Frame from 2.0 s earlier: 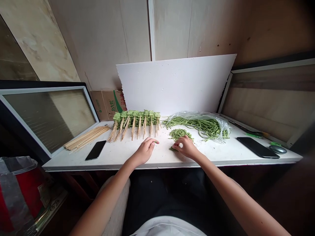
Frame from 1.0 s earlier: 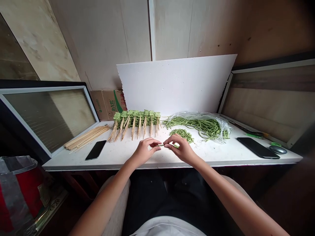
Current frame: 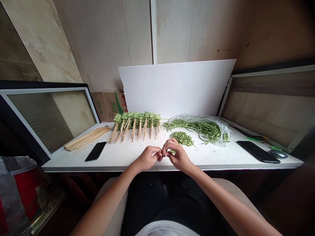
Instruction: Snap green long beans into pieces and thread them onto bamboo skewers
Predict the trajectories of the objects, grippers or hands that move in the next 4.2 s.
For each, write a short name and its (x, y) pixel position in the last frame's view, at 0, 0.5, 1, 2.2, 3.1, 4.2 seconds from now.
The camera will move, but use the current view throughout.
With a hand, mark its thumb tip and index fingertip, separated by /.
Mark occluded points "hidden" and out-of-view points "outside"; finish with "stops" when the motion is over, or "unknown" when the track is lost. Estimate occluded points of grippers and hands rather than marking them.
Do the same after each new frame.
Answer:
left hand: (160, 155)/(161, 162) (158, 142)/(159, 149) (157, 143)/(158, 146) (161, 148)/(162, 151) (162, 149)/(159, 155) (159, 146)/(158, 151)
right hand: (164, 151)/(163, 156) (173, 143)/(176, 145) (173, 144)/(175, 146) (163, 150)/(163, 150) (162, 151)/(161, 153) (191, 134)/(191, 143)

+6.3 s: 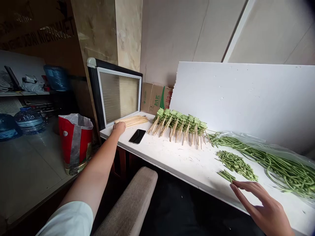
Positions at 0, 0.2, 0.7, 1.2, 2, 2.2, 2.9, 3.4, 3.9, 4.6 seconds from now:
bamboo skewer: hidden hidden hidden (160, 111) (216, 181) (216, 186) (209, 193) (207, 174) (207, 179) (208, 180)
green bean piece: hidden hidden hidden (281, 158) (245, 179) (247, 179) (230, 184) (247, 179) (249, 184) (247, 184)
left hand: (127, 129)/(125, 129) (127, 129)/(125, 127) (129, 129)/(127, 126) (149, 121)/(149, 123) (206, 184)/(204, 187) (200, 189)/(200, 192) (201, 197)/(199, 197) (188, 179)/(188, 183) stops
right hand: (234, 193)/(233, 187) (231, 191)/(230, 185) (231, 188)/(229, 184) (283, 166)/(273, 162) (256, 180)/(242, 176) (259, 181)/(244, 175) (234, 189)/(225, 184) (249, 187)/(238, 182) (258, 187)/(246, 182) (254, 187)/(244, 183)

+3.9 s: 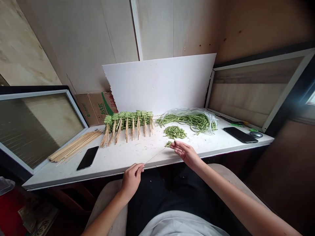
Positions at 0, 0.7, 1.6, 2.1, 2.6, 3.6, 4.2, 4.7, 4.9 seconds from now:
green bean piece: (175, 142) (174, 143) (174, 144) (173, 147) (173, 147) (173, 145) (174, 145) (171, 148) (169, 151)
left hand: (142, 166)/(145, 166) (143, 167)/(146, 165) (139, 168)/(146, 165) (138, 168)/(145, 166) (138, 168)/(143, 167) (141, 167)/(144, 172) (144, 167)/(145, 170) (142, 168)/(144, 175) (143, 170)/(144, 178)
right hand: (177, 142)/(174, 142) (176, 143)/(174, 143) (176, 144)/(174, 145) (175, 145)/(173, 146) (174, 146)/(172, 147) (173, 145)/(173, 147) (174, 144)/(173, 146) (170, 149)/(170, 151) (168, 153)/(169, 155)

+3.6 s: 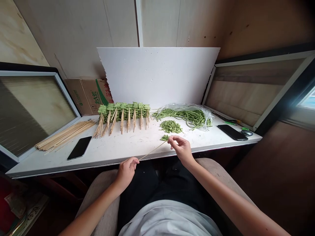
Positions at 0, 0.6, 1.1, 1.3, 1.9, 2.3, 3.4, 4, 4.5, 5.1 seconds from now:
bamboo skewer: (152, 151) (152, 151) (151, 152) (152, 153) (153, 156) (154, 158) (147, 145) (154, 151) stops
green bean piece: (169, 139) (170, 138) (167, 142) (165, 144) (158, 151) (156, 153) (148, 144) (157, 148) stops
left hand: (135, 159)/(138, 164) (138, 159)/(139, 162) (137, 160)/(138, 167) (138, 162)/(138, 169) (144, 165)/(141, 175) (147, 178)/(141, 179) (143, 162)/(142, 171) (145, 164)/(144, 173) stops
right hand: (169, 139)/(168, 141) (170, 137)/(169, 140) (166, 143)/(166, 145) (163, 146)/(164, 148) (158, 152)/(159, 153) (157, 155)/(158, 157) (169, 138)/(169, 142) (170, 130)/(166, 130) stops

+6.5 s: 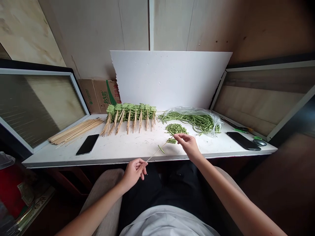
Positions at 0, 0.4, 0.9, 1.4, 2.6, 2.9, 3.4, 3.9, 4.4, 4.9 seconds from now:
green bean piece: (161, 149) (161, 148) (160, 150) (160, 152) (157, 154) (157, 154) (156, 152) (155, 149) (157, 151) (158, 151)
green bean piece: (174, 136) (176, 136) (175, 137) (172, 138) (163, 145) (158, 150) (158, 150) (157, 148) (158, 150) (159, 150)
right hand: (175, 136)/(174, 137) (175, 135)/(175, 137) (175, 137)/(175, 140) (173, 138)/(173, 141) (164, 148)/(164, 151) (159, 153)/(159, 155) (158, 154)/(158, 153) (175, 139)/(173, 136) (173, 139)/(172, 138) (175, 137)/(172, 137)

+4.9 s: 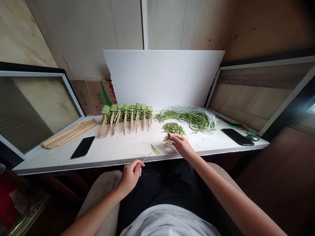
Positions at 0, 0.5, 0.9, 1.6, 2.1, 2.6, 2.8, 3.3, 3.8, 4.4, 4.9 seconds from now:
green bean piece: (169, 136) (167, 137) (167, 138) (168, 139) (168, 139) (169, 141) (168, 140) (167, 140) (166, 139) (157, 148) (155, 146)
right hand: (171, 135)/(169, 136) (170, 137)/(168, 136) (170, 138)/(168, 137) (170, 140)/(170, 139) (170, 138)/(169, 138) (168, 140)/(168, 142) (168, 141)/(167, 143) (167, 141)/(167, 142) (167, 141)/(166, 142) (160, 150)/(159, 148) (169, 138)/(166, 139)

